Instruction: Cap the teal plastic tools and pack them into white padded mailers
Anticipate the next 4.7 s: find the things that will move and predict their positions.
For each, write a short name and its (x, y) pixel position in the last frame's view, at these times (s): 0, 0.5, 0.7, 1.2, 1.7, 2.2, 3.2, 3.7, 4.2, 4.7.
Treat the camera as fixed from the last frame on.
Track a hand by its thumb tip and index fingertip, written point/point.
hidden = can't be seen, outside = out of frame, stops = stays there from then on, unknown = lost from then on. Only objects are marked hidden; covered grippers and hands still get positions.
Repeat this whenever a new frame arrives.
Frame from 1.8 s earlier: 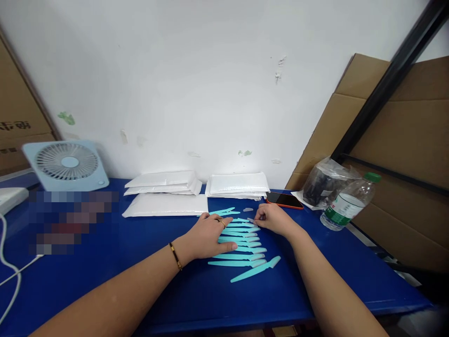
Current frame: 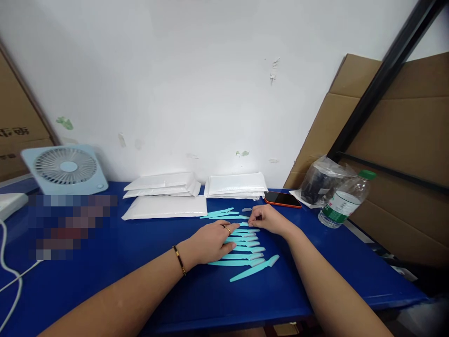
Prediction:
bunch of teal plastic tools: (242, 247) (242, 247) (242, 247) (242, 247) (242, 247) (242, 247) (248, 254) (251, 250) (250, 222) (257, 266)
left hand: (237, 246)/(241, 224) (236, 245)/(237, 223) (236, 242)/(237, 221) (237, 245)/(237, 222) (237, 242)/(236, 218) (235, 240)/(234, 216) (243, 272)/(243, 222) (236, 256)/(241, 240) (256, 225)/(247, 220) (246, 246)/(240, 239)
right hand: (250, 224)/(250, 226) (270, 216)/(263, 214) (263, 216)/(260, 216) (252, 220)/(250, 220) (249, 213)/(246, 211) (248, 214)/(246, 214) (271, 272)/(274, 270) (256, 261)/(245, 237) (245, 235)/(237, 202) (235, 262)/(247, 247)

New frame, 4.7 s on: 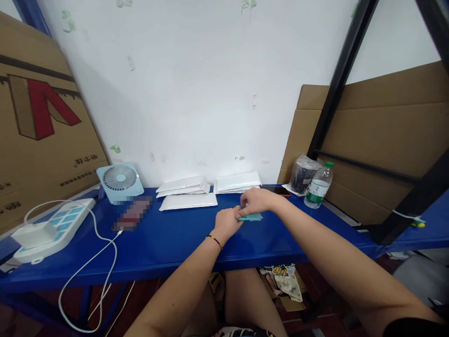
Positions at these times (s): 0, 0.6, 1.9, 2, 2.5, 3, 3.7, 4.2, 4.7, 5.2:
bunch of teal plastic tools: (249, 216) (242, 219) (274, 211) (276, 215) (247, 237) (249, 233) (252, 233) hidden hidden hidden
white padded mailer: (189, 200) (189, 200) (207, 231) (210, 237) (205, 238) (213, 233) (218, 233) (220, 232) (221, 235) (224, 231)
left hand: (245, 216)/(241, 213) (238, 217)/(236, 217) (188, 215)/(164, 208) (202, 228)/(176, 200) (211, 253)/(218, 234) (227, 240)/(231, 227) (181, 216)/(187, 211) (188, 218)/(191, 211) (216, 238)/(222, 231) (231, 268)/(231, 262)
right hand: (237, 218)/(245, 213) (244, 232)/(243, 226) (269, 224)/(277, 227) (271, 227)/(282, 230) (258, 246)/(259, 245) (258, 235)/(248, 227) (267, 208)/(252, 208) (261, 209)/(250, 206) (261, 235)/(253, 234) (256, 258)/(256, 261)

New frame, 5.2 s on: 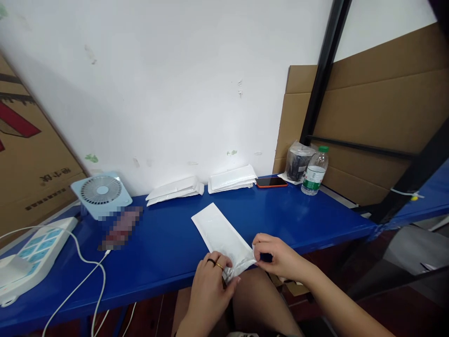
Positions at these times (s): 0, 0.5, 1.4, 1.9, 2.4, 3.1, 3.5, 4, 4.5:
white padded mailer: (222, 238) (219, 237) (185, 193) (171, 181) stops
white padded mailer: (232, 176) (232, 176) (232, 176) (226, 175) (218, 174) (220, 196) (214, 183) (194, 188) (209, 184)
bunch of teal plastic tools: hidden hidden hidden hidden hidden hidden (242, 222) (242, 209) (236, 213)
left hand: (234, 276)/(233, 269) (226, 261)/(223, 268) (186, 203)/(184, 206) (179, 196)/(177, 195) (208, 185)/(225, 193) (221, 184)/(210, 176) (230, 183)/(211, 168) (207, 185)/(190, 173) (219, 179)/(204, 168)
right hand: (259, 261)/(260, 264) (251, 256)/(245, 245) (213, 188)/(216, 194) (237, 167)/(243, 164) (239, 175)/(235, 171) (253, 206)/(244, 206) (238, 206)/(233, 209) (251, 193)/(258, 204) (244, 197)/(245, 204)

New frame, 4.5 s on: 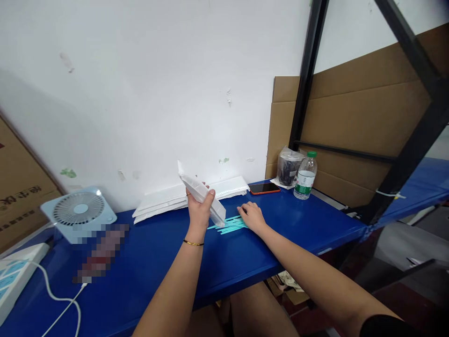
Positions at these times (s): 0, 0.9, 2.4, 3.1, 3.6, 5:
white padded mailer: (202, 197) (167, 200) (204, 251) stops
bunch of teal plastic tools: (232, 225) (240, 224) (229, 215) stops
left hand: (213, 191)/(197, 180) (169, 196)/(167, 188) (212, 215)/(212, 219) (211, 219)/(209, 223) (212, 215)/(211, 218) (215, 220)/(212, 223)
right hand: (240, 207)/(241, 214) (216, 223)/(218, 224) (232, 212)/(233, 211) (238, 211)/(239, 211) (263, 213)/(261, 211) (233, 214)/(235, 213)

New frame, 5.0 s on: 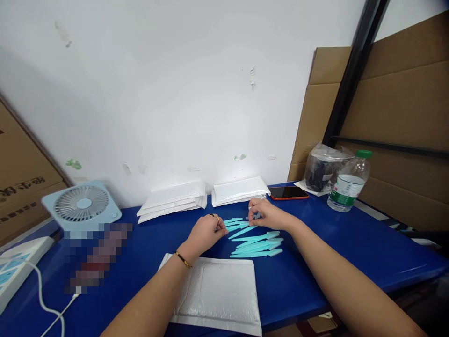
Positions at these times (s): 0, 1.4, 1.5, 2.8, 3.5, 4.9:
left hand: (227, 231)/(223, 233) (240, 241)/(235, 241) (234, 235)/(231, 238) (233, 235)/(231, 237) (224, 231)/(223, 235) (231, 243)/(226, 245)
right hand: (250, 225)/(252, 224) (269, 240)/(266, 237) (263, 234)/(262, 231) (273, 237)/(272, 233) (261, 223)/(263, 222) (267, 232)/(267, 232)

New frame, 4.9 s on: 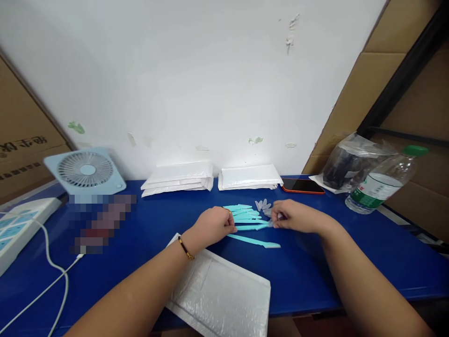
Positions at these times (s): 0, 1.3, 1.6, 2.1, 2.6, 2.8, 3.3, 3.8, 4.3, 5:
teal plastic tool: hidden (228, 208) (232, 207) (232, 205) (234, 202) (235, 201) (236, 202) stops
small clear plastic cap: hidden (255, 207) (255, 205) (257, 204) (259, 193) (255, 196) (254, 197) (256, 196) (256, 200) hidden
left hand: (235, 229)/(230, 231) (251, 241)/(251, 220) (227, 209)/(229, 206) (220, 206)/(220, 211) (224, 198)/(222, 207) (224, 198)/(222, 208) (225, 198)/(223, 208) (231, 211)/(230, 207) (230, 212)/(226, 218) (229, 207)/(227, 211)
right hand: (275, 223)/(275, 223) (269, 204)/(265, 206) (259, 208)/(254, 210) (260, 208)/(260, 207) (265, 195)/(260, 195) (261, 198)/(256, 198) (259, 200)/(253, 200) (259, 196)/(255, 198) (270, 210)/(267, 211) (256, 208)/(252, 209)

